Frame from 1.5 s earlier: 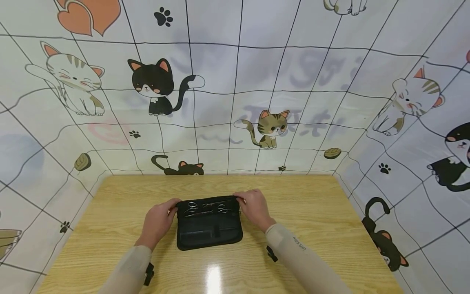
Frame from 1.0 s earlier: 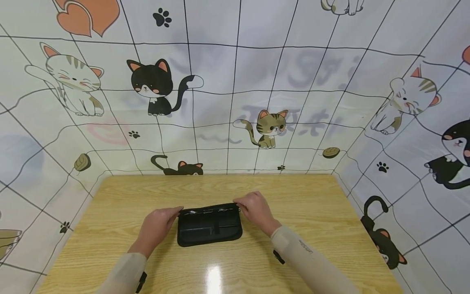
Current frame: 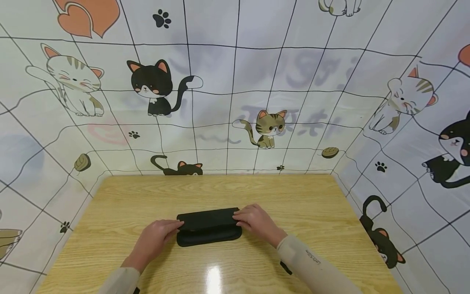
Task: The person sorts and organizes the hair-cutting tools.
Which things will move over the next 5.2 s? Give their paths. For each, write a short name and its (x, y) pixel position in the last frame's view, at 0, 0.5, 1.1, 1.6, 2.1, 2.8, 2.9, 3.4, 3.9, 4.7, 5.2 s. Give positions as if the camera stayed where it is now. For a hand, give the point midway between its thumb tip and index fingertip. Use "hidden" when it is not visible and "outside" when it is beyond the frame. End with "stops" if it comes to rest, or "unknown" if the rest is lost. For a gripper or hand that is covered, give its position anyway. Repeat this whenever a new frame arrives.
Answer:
left hand: (184, 229) (184, 234) (184, 238) (187, 234) (213, 225) (226, 227) stops
right hand: (237, 221) (237, 228) (237, 232) (236, 230) (245, 209) (241, 209) (241, 209) (240, 209) (239, 209) (244, 212) (246, 213)

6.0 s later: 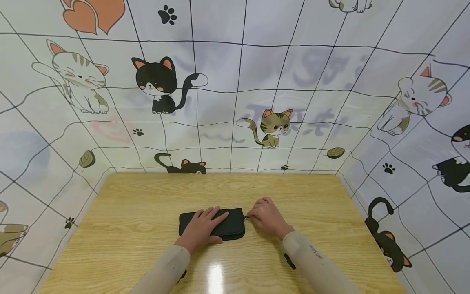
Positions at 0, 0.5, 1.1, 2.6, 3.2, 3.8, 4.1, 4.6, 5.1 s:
black zippered tool case: (211, 226) (212, 226) (213, 225) (213, 224) (213, 226) (216, 228) (217, 227) (221, 225) (225, 222)
right hand: (251, 217) (252, 222) (250, 228) (241, 237) (245, 226) (244, 215) (243, 212) (243, 206) (242, 202)

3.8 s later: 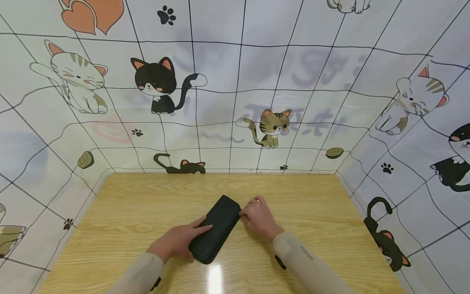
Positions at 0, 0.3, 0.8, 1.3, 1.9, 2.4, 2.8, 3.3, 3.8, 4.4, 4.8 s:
black zippered tool case: (215, 229) (216, 228) (220, 225) (224, 223) stops
left hand: (207, 245) (210, 245) (218, 244) (227, 240) (230, 236) (231, 236) (231, 236) (231, 236) (231, 235) (229, 229) (228, 229)
right hand: (243, 215) (243, 212) (242, 206) (241, 202) (241, 200) (242, 202) (243, 206) (244, 210) (245, 214) (246, 218) (246, 221)

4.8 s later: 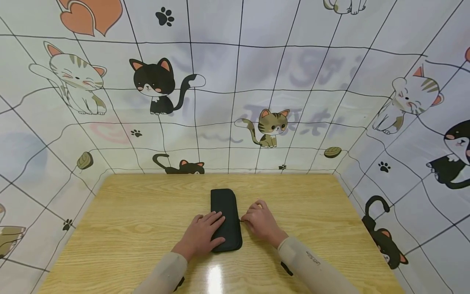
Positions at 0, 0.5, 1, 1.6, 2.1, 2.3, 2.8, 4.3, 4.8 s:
right hand: (245, 221) (246, 223) (247, 228) (247, 233) (247, 237) (247, 239) (245, 243) (247, 241) (249, 240)

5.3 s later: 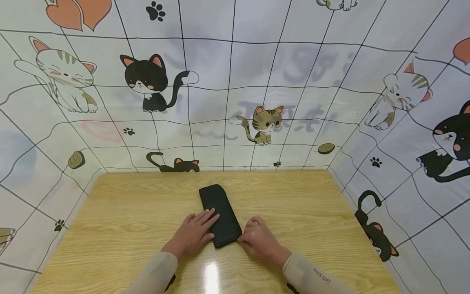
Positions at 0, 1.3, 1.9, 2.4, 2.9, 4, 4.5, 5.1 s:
right hand: (242, 242) (233, 247) (227, 251) (225, 252) (225, 252) (230, 249) (235, 242) (254, 222)

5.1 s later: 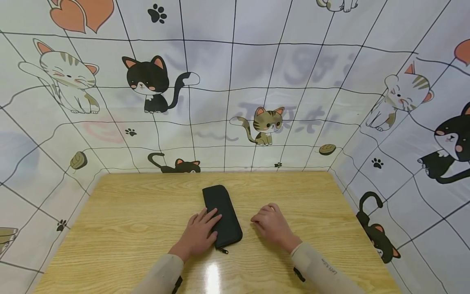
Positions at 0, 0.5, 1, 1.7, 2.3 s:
left hand: (222, 223) (224, 220) (229, 217) (229, 219) unknown
right hand: (255, 223) (265, 211) (267, 208) (270, 209) unknown

